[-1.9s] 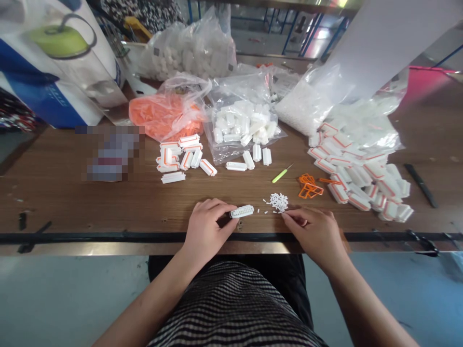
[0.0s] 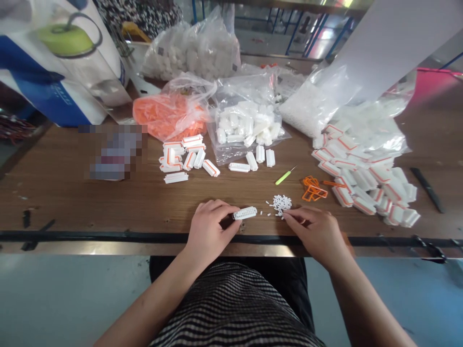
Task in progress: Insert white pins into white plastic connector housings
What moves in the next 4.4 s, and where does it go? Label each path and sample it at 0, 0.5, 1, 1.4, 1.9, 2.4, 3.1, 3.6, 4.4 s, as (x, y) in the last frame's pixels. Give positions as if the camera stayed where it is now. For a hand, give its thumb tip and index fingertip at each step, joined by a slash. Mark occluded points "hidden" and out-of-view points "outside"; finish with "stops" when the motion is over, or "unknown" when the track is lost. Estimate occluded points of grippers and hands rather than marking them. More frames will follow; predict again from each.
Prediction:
right hand: (285, 213)/(282, 217) (286, 213)/(284, 219) (284, 216)/(285, 222) (285, 217)/(286, 223) (284, 213)/(285, 220) (251, 208)/(251, 218) (251, 210)/(250, 218) (252, 214)/(247, 216) (269, 213)/(269, 216)

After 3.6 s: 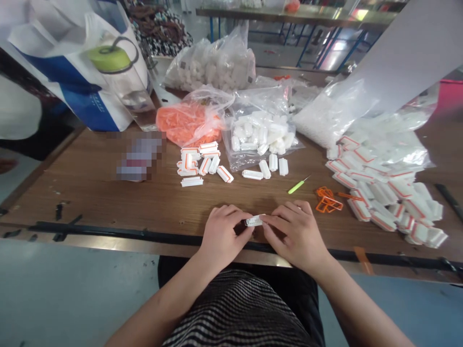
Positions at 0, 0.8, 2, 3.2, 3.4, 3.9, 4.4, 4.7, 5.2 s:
right hand: (267, 221)/(260, 222) (282, 221)/(282, 224) (289, 225)/(285, 230) (267, 217)/(264, 224) (267, 219)/(263, 225) (282, 219)/(279, 224) (279, 219)/(275, 224) (277, 218)/(275, 224) (268, 215)/(266, 225)

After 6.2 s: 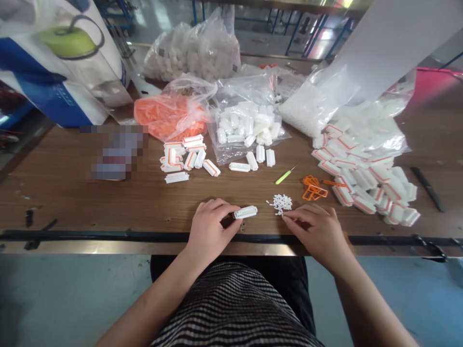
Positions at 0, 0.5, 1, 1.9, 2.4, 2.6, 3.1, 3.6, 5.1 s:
right hand: (285, 215)/(284, 219) (292, 214)/(287, 215) (291, 215)/(288, 218) (292, 214)/(288, 218) (258, 208)/(257, 215) (256, 207)/(256, 213) (258, 211)/(251, 213) (289, 211)/(286, 215) (251, 212)/(253, 219)

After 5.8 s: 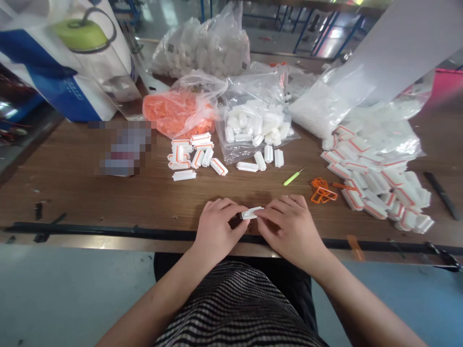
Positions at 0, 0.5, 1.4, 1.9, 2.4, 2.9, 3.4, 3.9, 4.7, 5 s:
left hand: (247, 217)/(249, 212) (247, 217)/(249, 210) (247, 217)/(248, 211) (247, 217)/(248, 211) (246, 218)/(249, 212) (247, 218)/(248, 212) (247, 217)/(248, 212) (247, 218)/(248, 212) (256, 220)/(255, 212) (253, 217)/(254, 212)
right hand: (261, 216)/(255, 219) (301, 213)/(296, 215) (297, 218)/(290, 219) (296, 215)/(294, 222) (291, 217)/(290, 222) (263, 212)/(263, 220) (261, 210)/(260, 221) (271, 210)/(266, 213) (268, 215)/(264, 215) (268, 216)/(261, 215)

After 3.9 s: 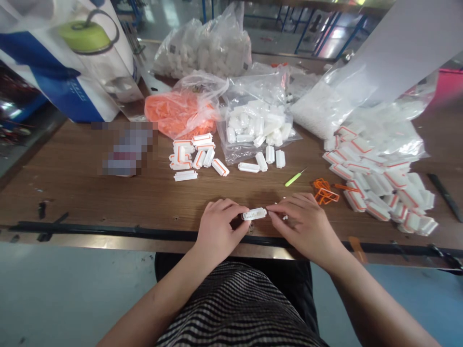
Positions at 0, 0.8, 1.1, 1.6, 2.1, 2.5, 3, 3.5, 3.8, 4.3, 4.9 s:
left hand: (248, 218)/(250, 213) (257, 221)/(256, 213) (254, 218)/(255, 212) (257, 217)/(256, 212) (255, 216)/(256, 211) (252, 215)/(255, 211) (252, 215)/(255, 211) (252, 215)/(255, 211) (252, 214)/(255, 210) (250, 210)/(254, 207) (248, 210)/(254, 206)
right hand: (273, 210)/(267, 214) (269, 216)/(265, 216) (269, 217)/(263, 215) (269, 213)/(265, 216) (269, 214)/(266, 219) (274, 215)/(270, 217) (264, 206)/(262, 213) (265, 203)/(261, 211) (262, 211)/(257, 214) (278, 220)/(274, 224) (281, 221)/(278, 228)

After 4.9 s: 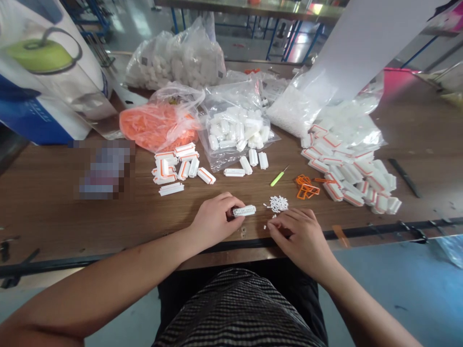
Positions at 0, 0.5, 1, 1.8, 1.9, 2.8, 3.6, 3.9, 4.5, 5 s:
right hand: (272, 222)/(270, 230) (266, 223)/(264, 229) (276, 222)/(272, 225) (256, 213)/(255, 218) (252, 210)/(251, 215) (261, 210)/(255, 211) (281, 216)/(285, 226) (281, 218)/(280, 223) (284, 218)/(282, 223) (268, 212)/(268, 219)

